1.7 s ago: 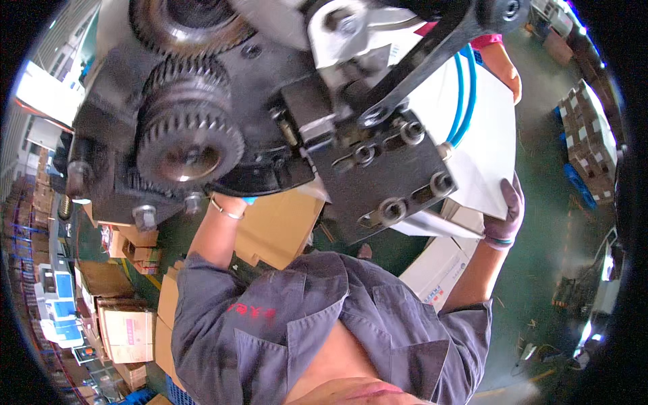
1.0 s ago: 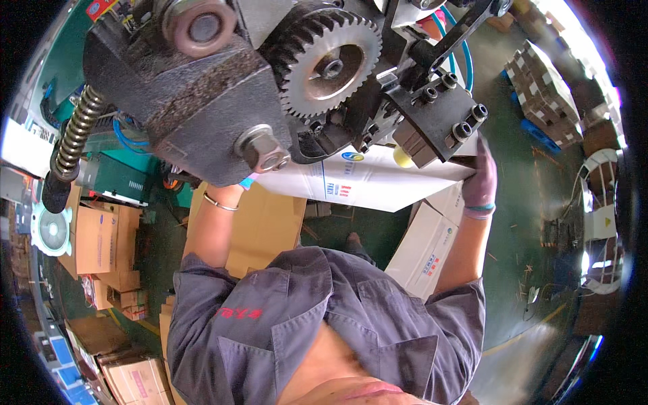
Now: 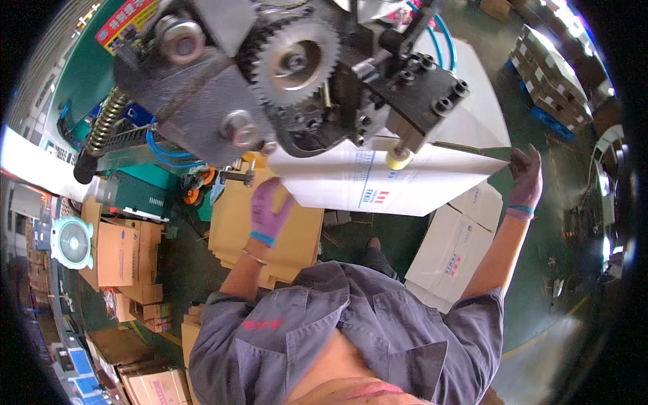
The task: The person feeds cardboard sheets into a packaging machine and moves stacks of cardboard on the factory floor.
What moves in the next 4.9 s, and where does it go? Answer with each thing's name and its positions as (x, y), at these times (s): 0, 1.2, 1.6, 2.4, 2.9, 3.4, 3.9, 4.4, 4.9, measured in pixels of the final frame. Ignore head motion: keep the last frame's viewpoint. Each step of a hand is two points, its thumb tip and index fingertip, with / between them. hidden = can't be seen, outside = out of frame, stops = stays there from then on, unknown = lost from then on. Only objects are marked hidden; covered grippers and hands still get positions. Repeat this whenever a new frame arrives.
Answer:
white printed cardboard carton: (380, 180) (489, 226) (478, 230) (412, 236) (353, 216) (379, 184) (418, 195) (388, 177) (383, 181)
left hand: (285, 195)/(276, 180) (483, 271)/(483, 266) (468, 245)/(476, 221) (343, 258)/(342, 243) (324, 231)/(339, 211) (301, 179)/(293, 165) (313, 191)/(317, 171) (315, 155)/(307, 135) (301, 151)/(297, 130)
right hand: (531, 149)/(522, 140) (484, 179)/(486, 175) (523, 152)/(523, 142) (512, 207)/(504, 197) (404, 221)/(405, 203) (456, 201)/(452, 186) (458, 212)/(453, 194) (507, 119)/(494, 108) (486, 121)/(480, 104)

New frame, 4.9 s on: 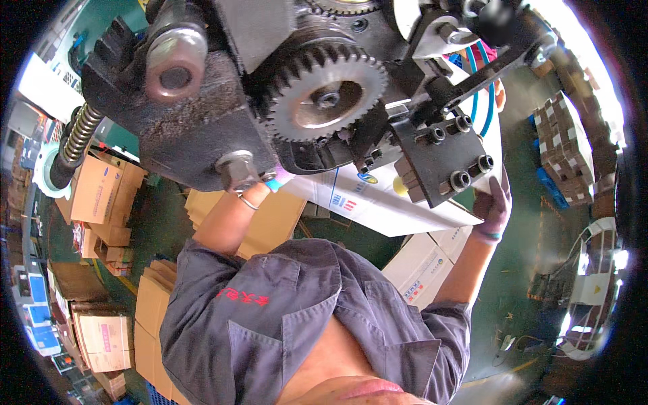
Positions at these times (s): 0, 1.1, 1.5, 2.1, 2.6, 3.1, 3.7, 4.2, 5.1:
white printed cardboard carton: (375, 200) (348, 193) (346, 193) (401, 219) (440, 271) (414, 265) stops
white printed cardboard carton: (265, 223) (265, 223) (265, 223) (265, 223) (265, 223) (258, 187) (242, 195) (215, 223) (404, 196)
left hand: (304, 150)/(307, 128) (294, 138)/(300, 113) (305, 141)/(297, 121) (297, 187)/(285, 171) (393, 279)/(397, 261) (275, 252)/(263, 256) (266, 260)/(267, 263) (239, 251)/(231, 230) (321, 187)/(311, 154)
right hand: (493, 180)/(493, 160) (474, 189)/(472, 172) (474, 194)/(481, 180) (474, 245)/(482, 236) (463, 297)/(474, 296) (378, 283)/(377, 277) (346, 270)/(345, 256) (358, 247)/(350, 234) (464, 218)/(445, 208)

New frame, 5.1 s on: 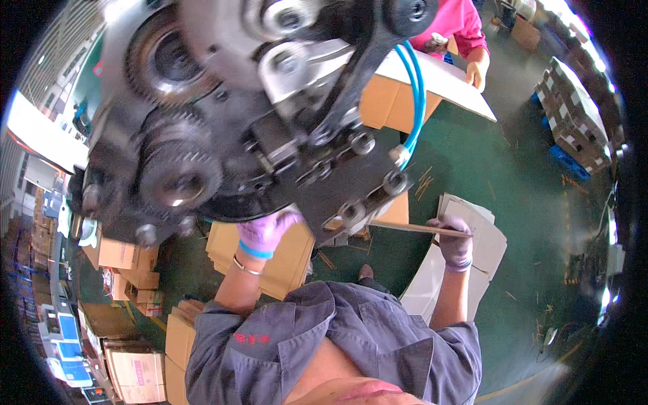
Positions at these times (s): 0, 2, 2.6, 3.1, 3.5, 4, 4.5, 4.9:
white printed cardboard carton: (370, 223) (344, 229) (333, 229) (365, 224) (418, 228) (477, 262) (474, 269) (485, 198)
left hand: (301, 223)/(286, 194) (266, 178)/(268, 148) (276, 179)/(281, 156) (279, 231)/(269, 213) (324, 232)/(321, 225) (451, 314)/(451, 309) (478, 272)/(486, 250) (463, 196)/(460, 195)
right hand: (460, 229)/(439, 221) (468, 205)/(468, 185) (459, 201)/(455, 182) (520, 212)/(516, 195) (511, 249)/(507, 237) (500, 238)/(504, 229) (517, 205)/(517, 198) (449, 287)/(451, 274)

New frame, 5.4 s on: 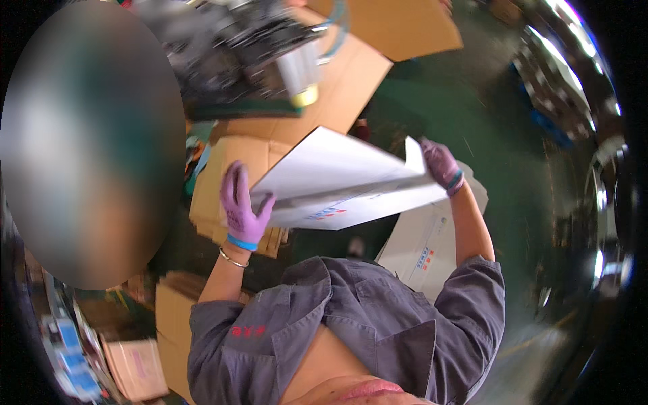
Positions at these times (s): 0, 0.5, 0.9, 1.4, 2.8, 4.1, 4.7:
white printed cardboard carton: (339, 187) (311, 184) (320, 137) (375, 155) (310, 149) (443, 223) (455, 207)
left hand: (280, 197)/(264, 176) (269, 192)/(277, 173) (271, 128)/(262, 109) (240, 125)/(234, 105) (240, 110)/(236, 97) (375, 231)/(375, 218) (322, 207)/(321, 198)
right hand: (425, 146)/(417, 145) (334, 185)/(335, 169) (415, 134)/(408, 129) (413, 67)/(401, 65) (398, 96)/(400, 85) (451, 260)/(460, 258) (406, 267)/(407, 267)

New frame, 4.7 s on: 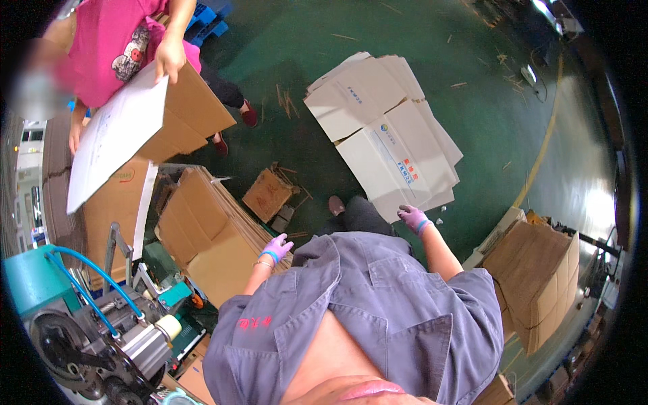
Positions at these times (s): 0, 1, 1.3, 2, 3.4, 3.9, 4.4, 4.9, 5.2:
bundle of flat brown cardboard sheets: (331, 392) (331, 392) (331, 392) (331, 392) (329, 396) (286, 362) (231, 352) (227, 321) (239, 322)
left hand: (292, 244)/(285, 234) (274, 245)/(271, 241) (321, 244)/(315, 246) (378, 260)/(377, 262) (340, 357)/(348, 352) (384, 361)/(377, 350) (310, 307)/(305, 296) (294, 296)/(299, 297) (296, 282)/(303, 283)
right hand: (398, 214)/(400, 208) (409, 172)/(409, 172) (375, 119)/(370, 116) (353, 185)/(348, 184) (317, 353)/(313, 344) (271, 299)/(266, 289) (175, 201)/(173, 195) (253, 255)/(235, 250) (281, 247)/(267, 251)

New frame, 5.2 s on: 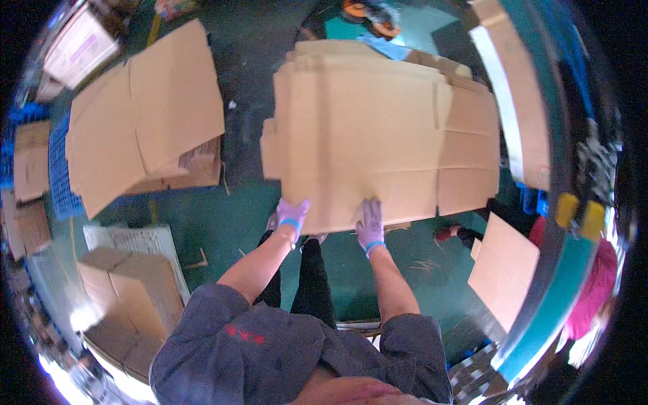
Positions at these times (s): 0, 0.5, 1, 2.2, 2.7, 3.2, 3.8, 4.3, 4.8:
white printed cardboard carton: (380, 147) (431, 235) (426, 320) (462, 379) (471, 359) (472, 333) (473, 339) (470, 344) (471, 333)
left hand: (305, 203)/(292, 197) (356, 377)/(384, 378) (459, 326)/(468, 311) (503, 334)/(525, 315) (529, 294)/(556, 290) (545, 304)/(564, 301) (534, 301)/(559, 296) (525, 270)/(552, 257) (506, 294)/(536, 281)
right hand: (358, 222)/(365, 201) (408, 324)/(419, 310) (411, 367)/(419, 356) (509, 377)/(518, 362) outside/(493, 387) (475, 396)/(483, 386) (478, 400)/(486, 387) (471, 395)/(487, 391) (471, 399)/(480, 392)

